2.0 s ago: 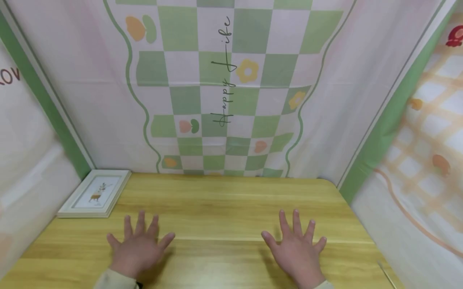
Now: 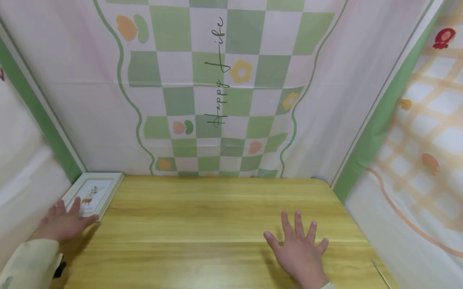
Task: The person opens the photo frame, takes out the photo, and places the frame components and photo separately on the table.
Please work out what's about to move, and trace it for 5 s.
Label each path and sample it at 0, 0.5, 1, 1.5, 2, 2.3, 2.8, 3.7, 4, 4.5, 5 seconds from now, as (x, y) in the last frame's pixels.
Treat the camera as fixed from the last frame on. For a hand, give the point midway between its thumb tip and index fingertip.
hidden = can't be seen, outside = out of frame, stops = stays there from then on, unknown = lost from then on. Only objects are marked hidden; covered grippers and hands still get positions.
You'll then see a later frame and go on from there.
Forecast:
white photo frame: (88, 197) (88, 197) (88, 197) (90, 195) (90, 195) (92, 196) (97, 199) (112, 203) (119, 204) (132, 209) (143, 213)
left hand: (95, 205) (88, 205) (90, 207) (87, 209) (90, 216) (92, 217) (100, 222) (118, 225) (126, 227) (140, 234) (144, 236)

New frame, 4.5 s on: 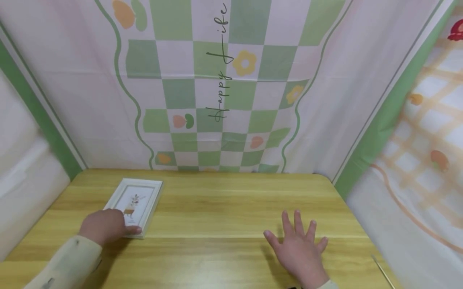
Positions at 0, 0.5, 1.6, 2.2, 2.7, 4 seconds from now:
white photo frame: (132, 206) (143, 210) (169, 223) (183, 221) (198, 221) (214, 221)
left hand: (140, 231) (144, 233) (166, 248) (180, 247) (193, 250) (208, 252)

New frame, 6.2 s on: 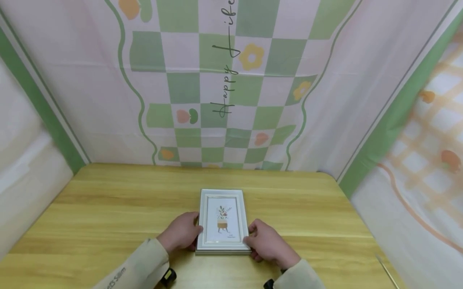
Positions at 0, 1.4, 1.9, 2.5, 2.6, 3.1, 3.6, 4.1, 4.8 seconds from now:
left hand: (212, 221) (212, 219) (211, 225) (213, 226) (214, 226) (215, 227) (216, 227) stops
right hand: (255, 238) (255, 229) (255, 229) (256, 227) (256, 226) (258, 223) (258, 222) (256, 219) (252, 214)

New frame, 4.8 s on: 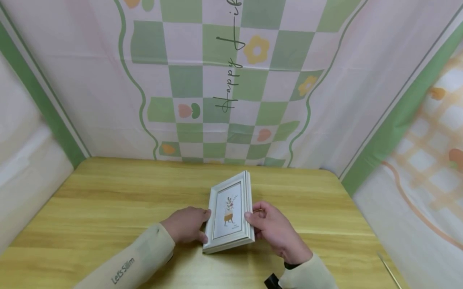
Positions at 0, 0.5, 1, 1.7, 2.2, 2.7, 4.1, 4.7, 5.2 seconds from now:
left hand: (220, 226) (221, 227) (222, 228) (223, 230) (226, 232) (227, 228) (239, 193) (239, 198) (235, 200)
right hand: (255, 212) (251, 209) (246, 209) (239, 207) (231, 208) (231, 209) (232, 209) (243, 205) (251, 208)

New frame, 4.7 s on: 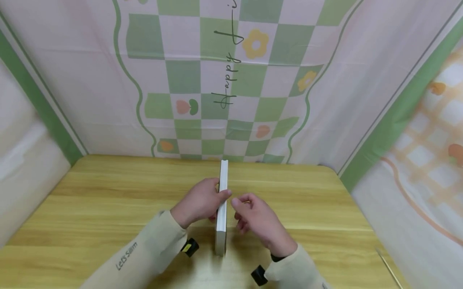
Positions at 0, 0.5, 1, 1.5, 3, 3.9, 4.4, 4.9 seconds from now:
white photo frame: (222, 207) (220, 207) (217, 207) (215, 207) (210, 208) (211, 209) stops
left hand: (237, 195) (234, 197) (231, 197) (227, 197) (214, 195) (215, 195) (207, 198) (201, 202)

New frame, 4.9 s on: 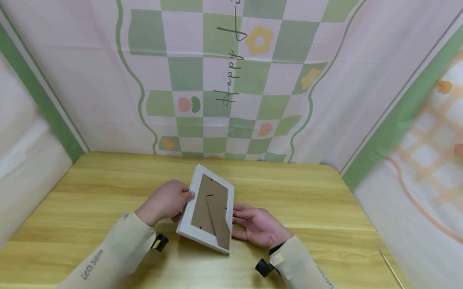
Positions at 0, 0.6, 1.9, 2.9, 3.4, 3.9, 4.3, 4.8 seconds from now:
white photo frame: (209, 210) (211, 213) (218, 215) stops
left hand: (202, 201) (199, 207) (203, 213) (207, 204) (207, 204) (206, 206) (206, 215) (206, 219)
right hand: (241, 209) (246, 208) (252, 206) (235, 231) (235, 234) (238, 232) (246, 225) (253, 220)

